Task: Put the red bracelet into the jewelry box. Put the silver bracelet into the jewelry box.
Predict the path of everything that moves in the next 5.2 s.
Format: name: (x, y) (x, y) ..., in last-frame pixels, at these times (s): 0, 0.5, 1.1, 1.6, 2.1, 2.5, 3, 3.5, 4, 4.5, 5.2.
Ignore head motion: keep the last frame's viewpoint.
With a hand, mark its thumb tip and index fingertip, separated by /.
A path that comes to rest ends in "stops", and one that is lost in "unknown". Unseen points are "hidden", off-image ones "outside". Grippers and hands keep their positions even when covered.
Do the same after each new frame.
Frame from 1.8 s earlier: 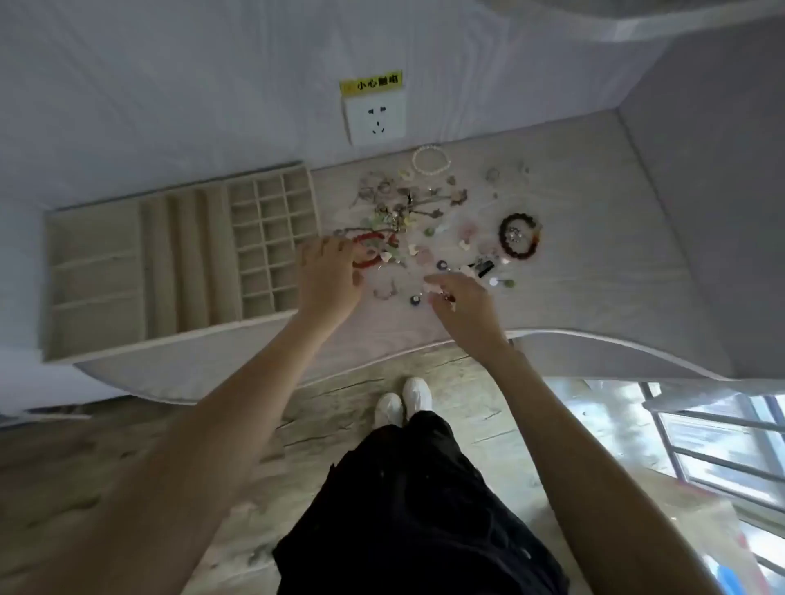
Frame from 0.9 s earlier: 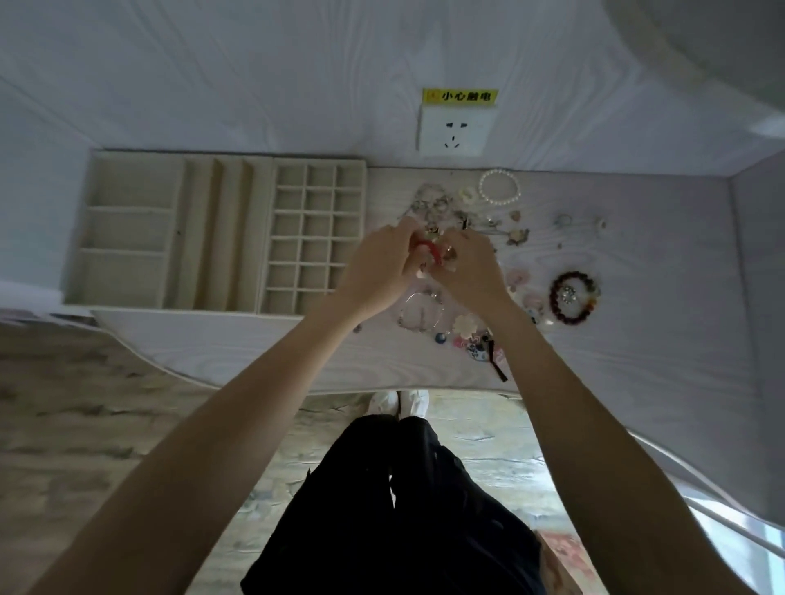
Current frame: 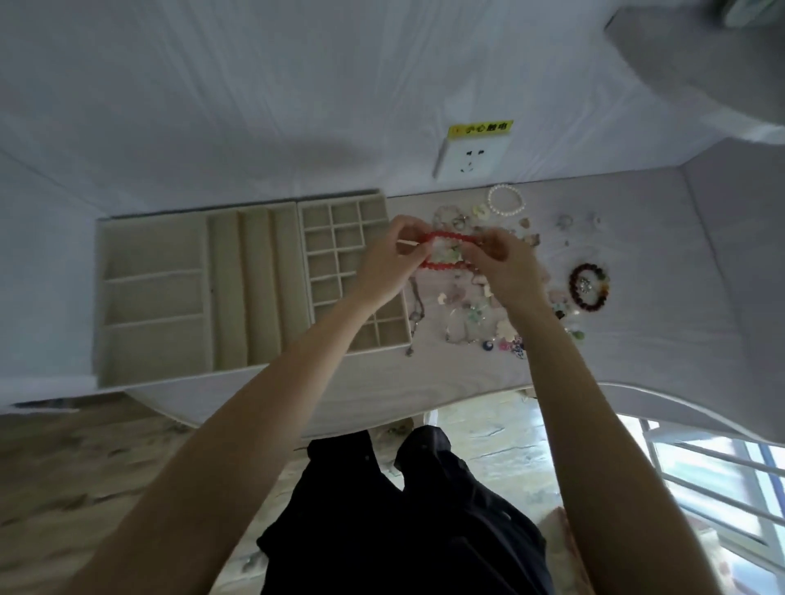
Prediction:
red bead bracelet: (448, 250) (168, 264) (149, 246) (134, 252) (135, 249) (138, 251) (133, 247) stops
thin silver bracelet: (460, 325) (460, 325) (460, 325) (460, 325) (460, 325) (460, 325) (460, 325) (460, 325) (467, 320) (486, 299) (213, 280)
left hand: (429, 250)/(429, 240) (137, 275)/(138, 256) (168, 269)/(164, 253) (152, 282)/(134, 282) (145, 287)/(139, 275) (137, 289)/(136, 278) (270, 266)/(279, 258) (465, 327)/(462, 302) (450, 315)/(440, 317) (477, 298)/(475, 299) (194, 289)/(191, 279)
right hand: (465, 244)/(466, 242) (206, 262)/(186, 257) (191, 246)/(183, 237) (170, 258)/(163, 247) (176, 246)/(193, 250) (194, 254)/(174, 246) (338, 255)/(325, 242) (506, 346)/(509, 324) (474, 321)/(470, 312) (493, 299)/(489, 285) (246, 261)/(237, 250)

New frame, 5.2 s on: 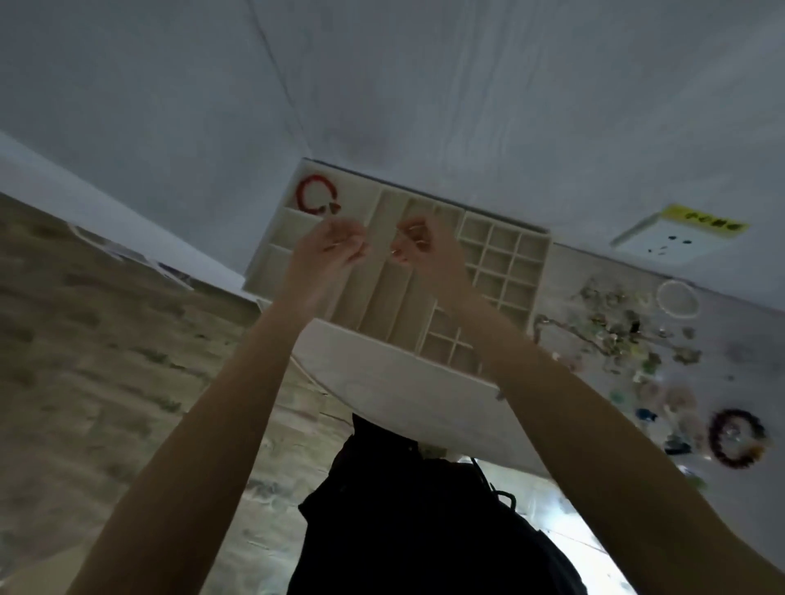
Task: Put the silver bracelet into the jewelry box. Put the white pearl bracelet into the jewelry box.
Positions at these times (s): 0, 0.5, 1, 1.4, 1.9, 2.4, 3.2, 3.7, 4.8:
thin silver bracelet: (378, 249) (352, 207) (349, 203) (355, 205) stops
left hand: (355, 248)/(359, 239) (335, 210)/(331, 192) (314, 207)/(324, 197) (325, 231)/(327, 220) (340, 209)/(344, 213) (329, 206)/(338, 210) (325, 212)/(339, 210) (320, 209)/(338, 202) (591, 356)/(603, 339)
right hand: (406, 244)/(404, 231) (371, 198)/(368, 187) (363, 214)/(357, 213) (368, 218)/(383, 223) (370, 217)/(381, 221) (362, 224)/(371, 227) (359, 214)/(376, 217) (377, 221)/(373, 216) (693, 335)/(679, 303)

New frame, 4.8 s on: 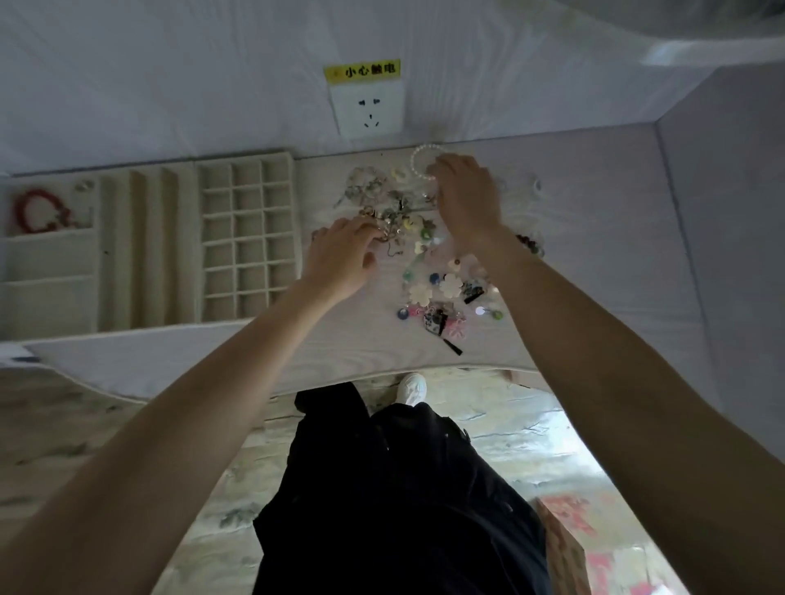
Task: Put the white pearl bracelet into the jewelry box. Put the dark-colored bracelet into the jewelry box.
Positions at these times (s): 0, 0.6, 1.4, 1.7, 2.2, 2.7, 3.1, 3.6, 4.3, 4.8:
white pearl bracelet: (428, 162) (371, 227) (69, 248) (73, 254) (87, 255) (98, 255) (83, 257) stops
dark bead bracelet: (529, 248) (529, 248) (529, 248) (529, 248) (529, 248) (529, 248) (529, 248) (529, 248) (517, 254) (413, 231)
left hand: (369, 248)/(379, 228) (372, 248)/(375, 224) (19, 252)/(31, 234) (35, 273)/(54, 247) (46, 262)/(67, 247) (55, 259)/(75, 247) (40, 263)/(56, 244) (293, 278)/(310, 269) (503, 244)/(499, 235) (388, 233)/(391, 232)
right hand: (451, 188)/(431, 165) (371, 203)/(370, 201) (80, 242)/(80, 238) (73, 254)/(86, 256) (83, 274)/(112, 275) (103, 273)/(115, 267) (79, 270)/(103, 267) (365, 278)/(363, 271) (539, 262)/(541, 260) (447, 225)/(441, 216)

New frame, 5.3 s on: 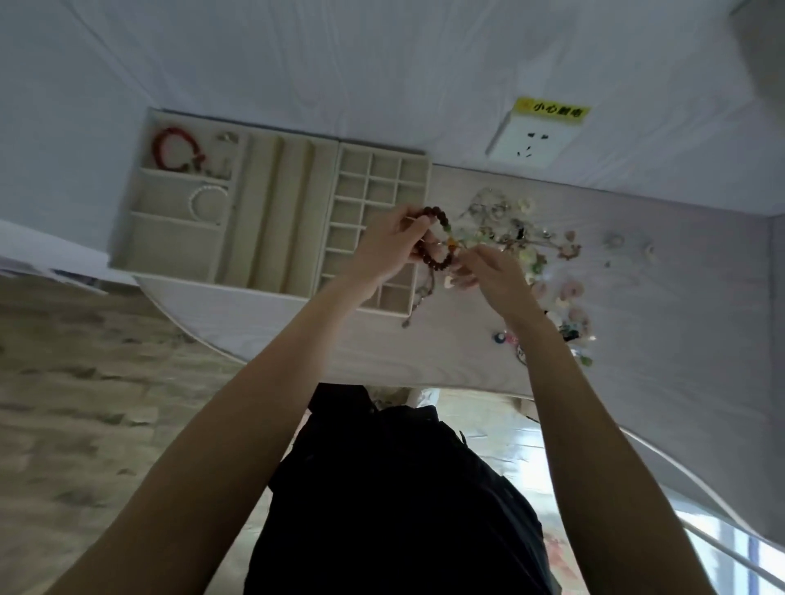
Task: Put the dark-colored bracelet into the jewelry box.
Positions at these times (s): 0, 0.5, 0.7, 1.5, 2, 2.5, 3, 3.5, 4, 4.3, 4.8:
dark bead bracelet: (433, 238) (412, 238) (404, 222) (242, 214) (161, 199) (165, 200) (164, 199) (173, 199) stops
left hand: (427, 220)/(434, 221) (416, 217)/(422, 226) (405, 211)/(414, 214) (214, 206)/(207, 194) (133, 213)/(132, 189) (155, 233)/(166, 218) (154, 231)/(168, 214) (165, 232)/(173, 232) (161, 232)/(173, 230) (162, 243)/(169, 240) (173, 239)/(180, 235)
right hand: (459, 253)/(452, 269) (532, 251)/(521, 260) (523, 263)/(513, 270) (267, 213)/(270, 201) (180, 179)/(177, 179) (199, 202)/(193, 196) (196, 210)/(197, 208) (201, 198)/(201, 196) (196, 211)/(200, 209) (195, 207)/(197, 202) (188, 201)/(197, 208)

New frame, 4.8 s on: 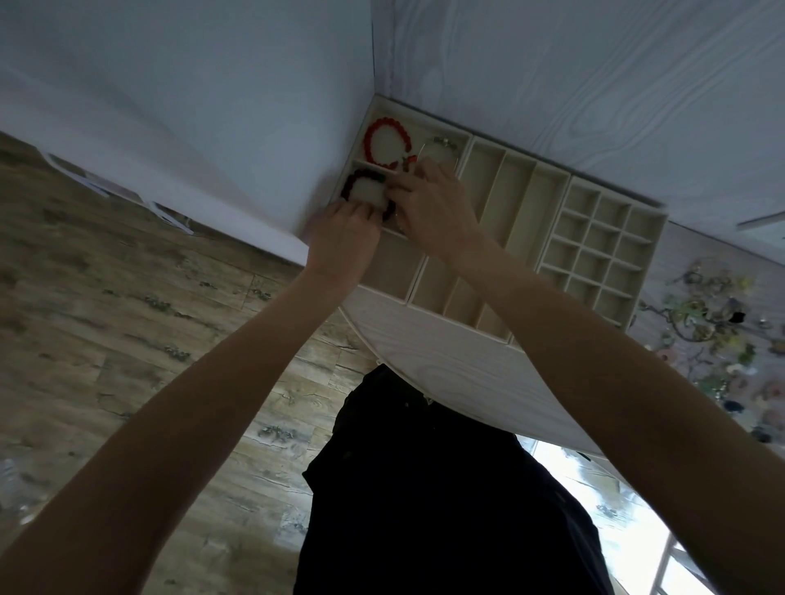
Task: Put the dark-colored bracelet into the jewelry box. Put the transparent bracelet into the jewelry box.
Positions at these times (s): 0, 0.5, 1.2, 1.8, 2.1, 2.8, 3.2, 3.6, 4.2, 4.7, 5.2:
transparent bead bracelet: hidden hidden outside outside outside outside (666, 344) (419, 273) (378, 268) (357, 259) (344, 243)
left hand: (362, 239)/(370, 236) (390, 217)/(393, 207) (729, 441)/(744, 424) (713, 369)/(724, 347) (701, 368)/(713, 344) outside (654, 325)/(665, 333) (393, 275)/(399, 258) (367, 279)/(362, 274) (346, 287)/(335, 273) (341, 281)/(330, 277)
right hand: (399, 208)/(395, 212) (448, 202)/(428, 191) (752, 483)/(755, 459) (760, 390)/(758, 357) outside outside (690, 331)/(675, 321) (439, 268)/(443, 261) (404, 282)/(393, 274) (382, 268)/(377, 260) (374, 262)/(374, 253)

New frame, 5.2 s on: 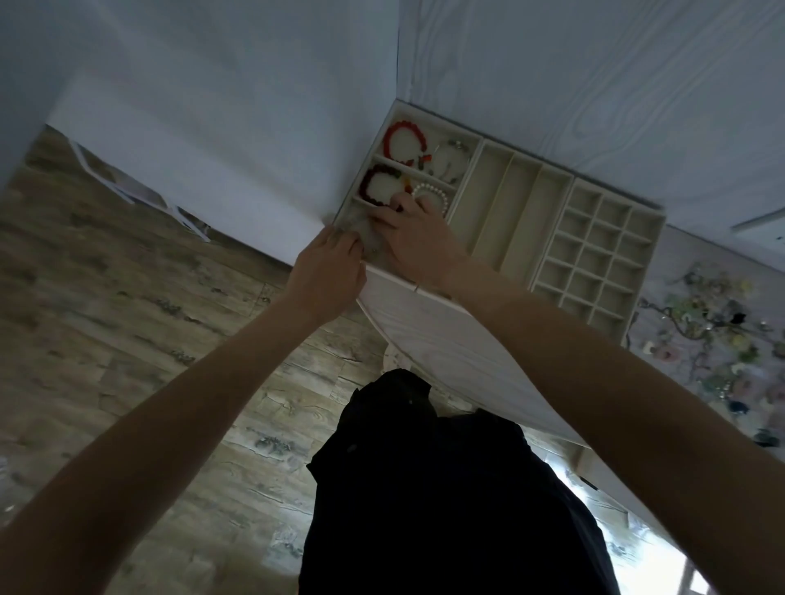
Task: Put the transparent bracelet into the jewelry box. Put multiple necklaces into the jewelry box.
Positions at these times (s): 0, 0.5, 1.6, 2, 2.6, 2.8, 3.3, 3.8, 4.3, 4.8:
colorful charm bracelet: (736, 411) (736, 411) (736, 411) (736, 411) (736, 411) (736, 411) (713, 429) (723, 420) (722, 414) (722, 414)
pale beaded chain jewelry: (704, 281) (704, 281) (704, 281) (704, 281) (704, 281) (704, 281) (704, 281) (704, 281) (705, 286) (751, 320)
left hand: (356, 262)/(345, 261) (360, 257)/(361, 236) (543, 277)/(549, 268) (688, 351)/(677, 334) (643, 352)/(658, 331) (668, 365)/(681, 340) (689, 415)/(702, 393) (694, 399)/(703, 382) (694, 263)/(681, 258) outside/(781, 309)
right hand: (388, 246)/(388, 242) (394, 264)/(387, 254) (627, 302)/(614, 289) (691, 372)/(690, 345) (749, 426)/(771, 404) (730, 426)/(749, 404) (765, 466)/outside (717, 436)/(729, 416) (748, 292)/(744, 275) (764, 311)/(758, 302)

